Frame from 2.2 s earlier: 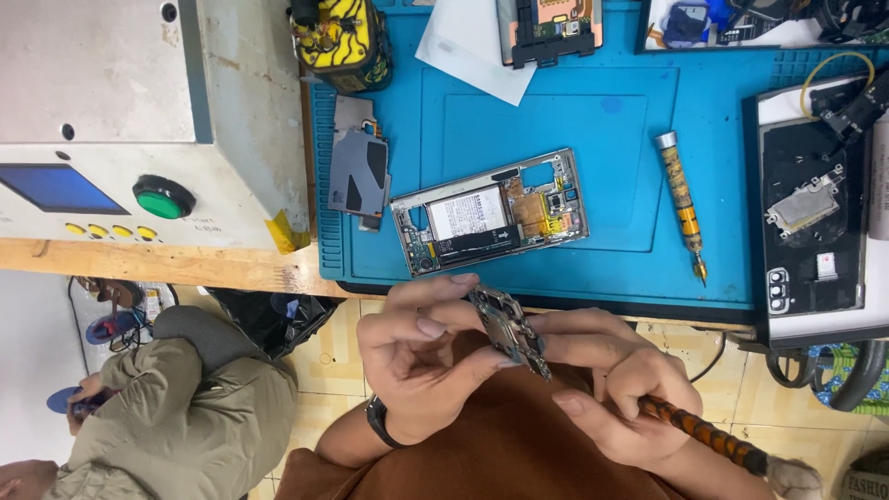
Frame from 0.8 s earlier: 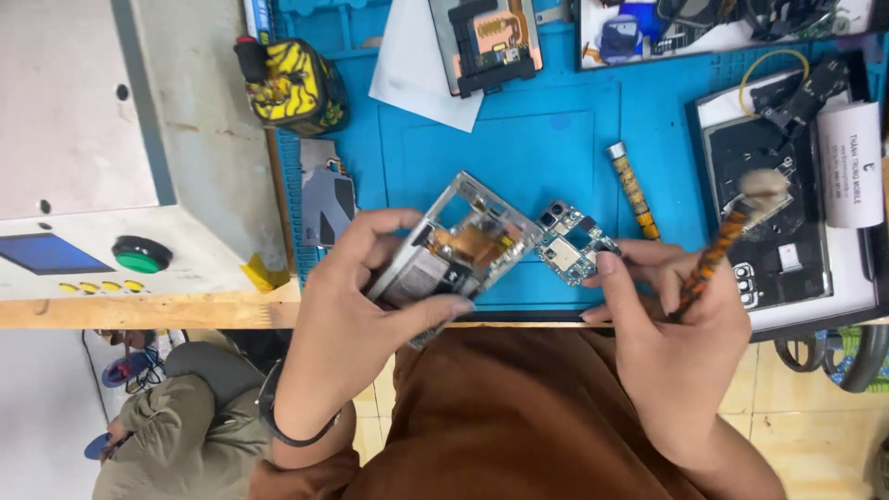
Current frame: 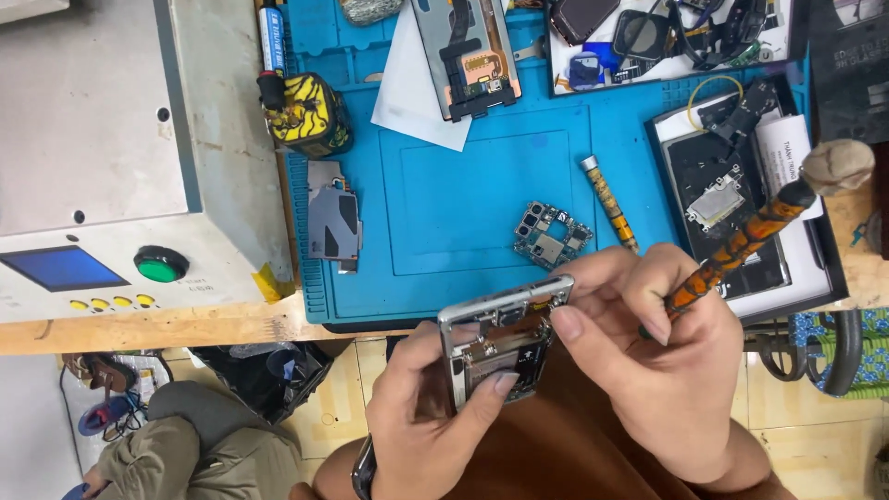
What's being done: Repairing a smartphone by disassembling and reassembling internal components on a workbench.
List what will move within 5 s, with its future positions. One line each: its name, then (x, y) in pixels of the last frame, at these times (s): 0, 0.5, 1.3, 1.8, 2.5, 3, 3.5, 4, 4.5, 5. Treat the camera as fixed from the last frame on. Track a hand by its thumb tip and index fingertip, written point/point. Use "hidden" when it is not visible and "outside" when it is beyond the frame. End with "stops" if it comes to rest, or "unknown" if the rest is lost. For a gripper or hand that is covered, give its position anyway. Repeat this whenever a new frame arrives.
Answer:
opened smartphone frame with battery: (500, 350) (513, 354) (514, 338) (517, 324) (522, 321) (520, 343) (521, 348) (517, 355) (515, 356) (509, 352)
long orange and black screwdriver: (743, 243) (732, 220) (697, 178) (686, 164) (689, 169) (716, 181) (713, 203) (717, 210) (711, 217) (726, 241)
left hand: (506, 379)/(471, 333) (524, 395)/(486, 336) (515, 373)/(488, 294) (523, 355)/(511, 280) (528, 354)/(536, 288) (538, 375)/(527, 299) (538, 378)/(528, 331) (538, 389)/(533, 354) (535, 387)/(526, 343) (527, 378)/(518, 342)
right hand: (565, 313)/(654, 345) (561, 314)/(663, 319) (588, 274)/(642, 285) (587, 254)/(634, 267) (591, 253)/(636, 270) (594, 275)/(655, 297) (596, 290)/(662, 311) (596, 299)/(660, 316) (586, 301)/(659, 321) (557, 315)/(650, 333)

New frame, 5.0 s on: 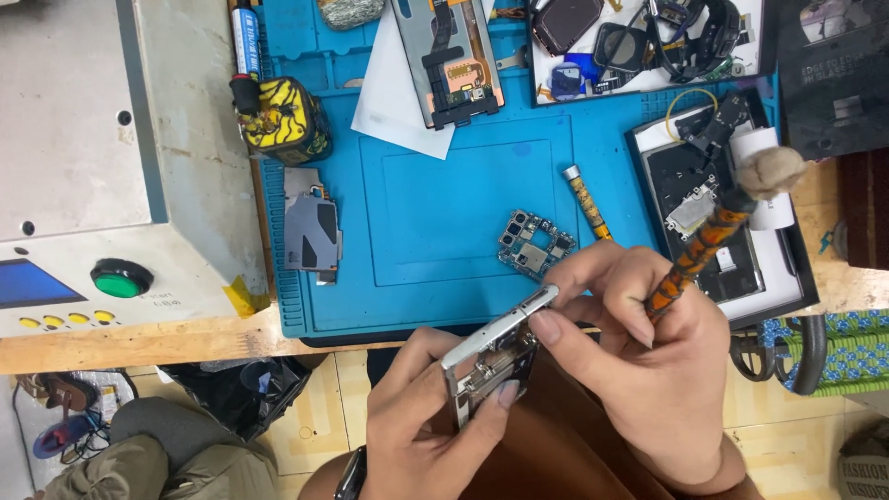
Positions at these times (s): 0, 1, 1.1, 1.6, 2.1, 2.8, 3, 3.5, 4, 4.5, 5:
opened smartphone frame with battery: (495, 361) (414, 330) (414, 327) (414, 328) (439, 354) (447, 349) (441, 348) (441, 343) (438, 335) (437, 306) (440, 282)
phone motherboard with cameras: (535, 246) (535, 246) (526, 246) (519, 274) (437, 318) (497, 274) (486, 285) (455, 298) (448, 290) (441, 263) (445, 246)
long orange and black screwdriver: (704, 247) (549, 220) stops
left hand: (512, 387)/(503, 350) (418, 351)/(388, 288) (420, 349)/(387, 287) (417, 348)/(387, 279) (429, 363)/(431, 302) (439, 353)/(443, 299) (433, 349)/(440, 294) (431, 344)/(439, 291) (426, 337)/(432, 282) (430, 310)/(412, 244) (444, 283)/(387, 180)
right hand: (542, 323)/(634, 340) (532, 289)/(568, 254) (530, 285)/(568, 251) (545, 309)/(550, 264) (468, 360)/(464, 313) (510, 329)/(560, 257) (500, 334)/(535, 281) (481, 344)/(506, 298) (474, 341)/(507, 304) (462, 304)/(483, 277) (462, 286)/(491, 263)

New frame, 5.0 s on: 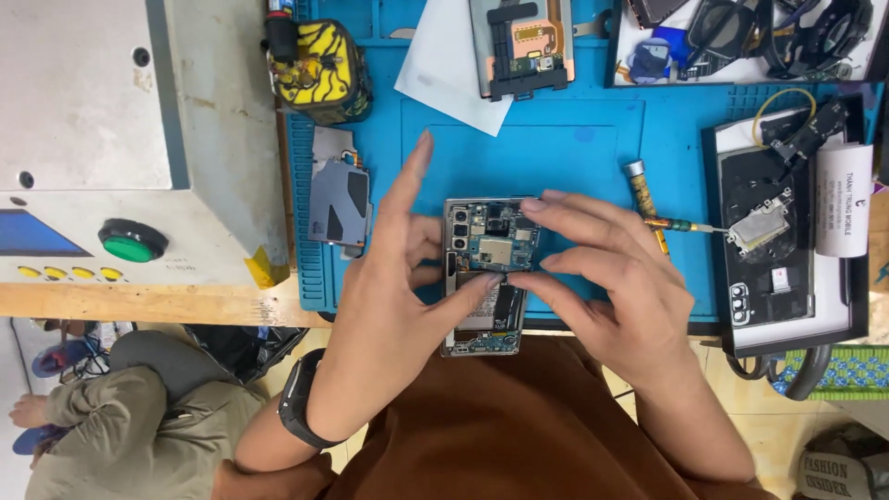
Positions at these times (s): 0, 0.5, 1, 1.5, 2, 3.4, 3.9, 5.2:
opened smartphone frame with battery: (486, 278) (509, 270) (511, 273) (512, 270) (502, 267) (509, 261) (503, 269) (513, 281)
phone motherboard with cameras: (496, 237) (507, 244) (509, 247) (511, 246) (499, 240) (502, 241) (498, 245) (506, 254)
left hand: (489, 278)/(439, 156) (507, 271)/(509, 213) (510, 275)/(509, 212) (509, 270)/(508, 210) (505, 268)/(500, 203) (506, 271)/(491, 201) (503, 273)/(491, 208) (507, 278)/(503, 219)
right hand: (510, 285)/(549, 265) (584, 243)/(581, 214) (551, 258)/(544, 242) (551, 258)/(555, 249) (556, 254)/(566, 228) (554, 281)/(551, 270) (538, 294)/(545, 262) (585, 281)/(568, 267)

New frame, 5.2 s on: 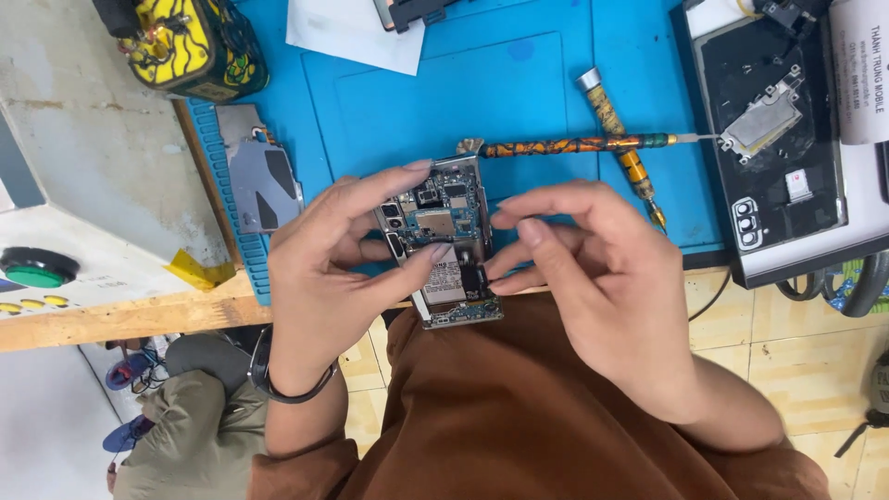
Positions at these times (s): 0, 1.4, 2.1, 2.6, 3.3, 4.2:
opened smartphone frame with battery: (442, 244) (445, 252) (442, 257) (442, 264) (464, 247) (440, 224)
phone motherboard with cameras: (432, 214) (436, 228) (434, 230) (437, 238) (459, 218) (442, 195)
left hand: (441, 241)/(415, 174) (442, 252)/(419, 191) (442, 253)/(429, 198) (451, 281)/(387, 155) (467, 239)/(446, 172) (451, 222)/(418, 137)
right hand: (522, 231)/(504, 217) (486, 228)/(486, 224) (483, 250)/(504, 188) (484, 210)/(483, 185) (503, 188)/(511, 165) (481, 170)/(463, 160)

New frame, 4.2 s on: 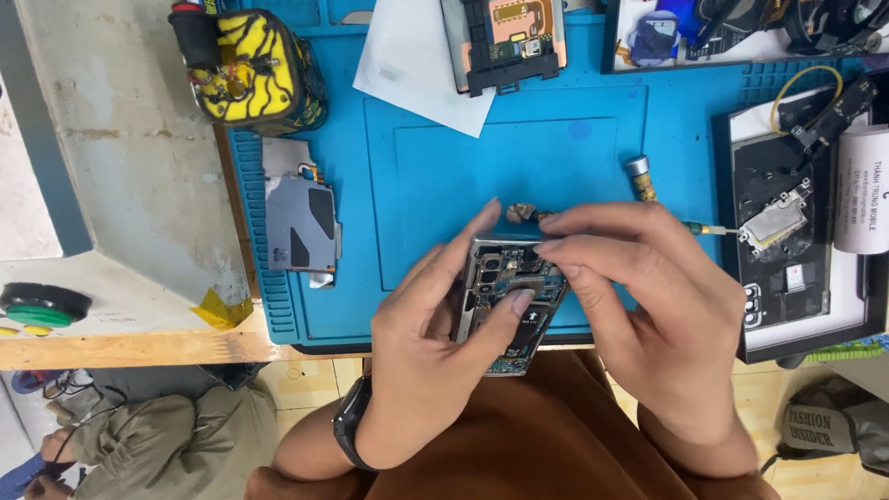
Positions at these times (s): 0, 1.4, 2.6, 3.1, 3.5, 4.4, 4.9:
opened smartphone frame with battery: (513, 303) (507, 309) (501, 315) (498, 301) (493, 302) (503, 314) (498, 319)
phone motherboard with cameras: (517, 275) (514, 277) (511, 274) (511, 265) (507, 268) (503, 281) (497, 284)
left hand: (521, 300)/(489, 209) (521, 301)/(489, 215) (496, 310)/(463, 214) (488, 310)/(459, 210) (489, 312)/(456, 210) (521, 296)/(473, 200) (512, 293)/(472, 205)
right hand: (569, 263)/(546, 247) (553, 256)/(559, 250) (513, 288)/(525, 232) (517, 266)/(540, 215) (530, 270)/(543, 215) (575, 291)/(569, 234) (593, 298)/(597, 228)

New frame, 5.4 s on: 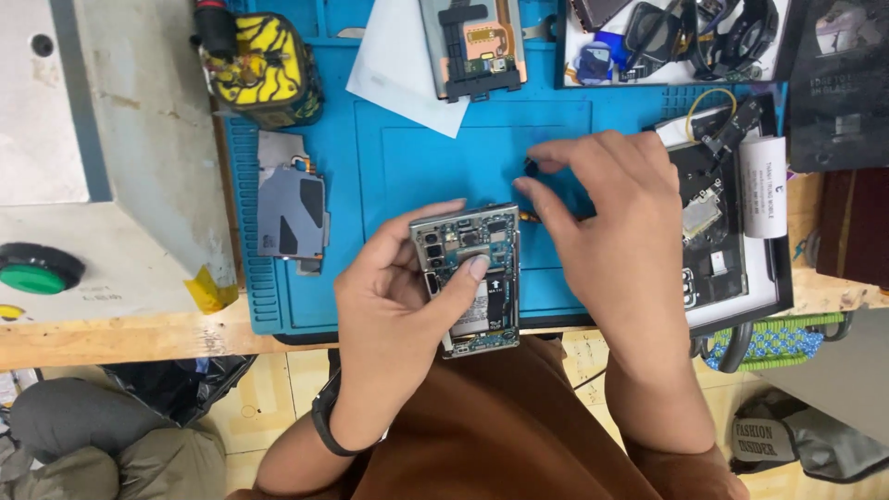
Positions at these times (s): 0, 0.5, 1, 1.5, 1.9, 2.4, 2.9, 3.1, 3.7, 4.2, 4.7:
opened smartphone frame with battery: (471, 281) (457, 286) (447, 284) (443, 281) (446, 285) (443, 278) (433, 275) (438, 275) (440, 275) (430, 279) (436, 283)
phone motherboard with cameras: (467, 244) (459, 249) (449, 252) (443, 253) (449, 256) (445, 249) (434, 246) (439, 245) (443, 245) (433, 249) (443, 254)
small black camera module: (531, 168) (536, 175) (517, 249) hidden hidden hidden hidden hidden hidden hidden hidden
left hand: (481, 262)/(459, 207) (467, 267)/(458, 197) (458, 266)/(448, 195) (450, 265)/(448, 202) (454, 271)/(453, 204) (447, 264)/(449, 202) (441, 259)/(443, 197) (443, 256)/(446, 195) (454, 258)/(450, 195) (445, 262)/(444, 199) (452, 271)/(459, 205)
right hand: (525, 178)/(536, 160) (524, 184)/(516, 169) (503, 253)/(508, 244) (467, 233)/(496, 211) (472, 240)/(470, 221) (477, 227)/(492, 208) (471, 234)/(482, 216) (471, 235)/(483, 224) (469, 240)/(460, 231) (466, 244)/(452, 234) (487, 268)/(472, 244)

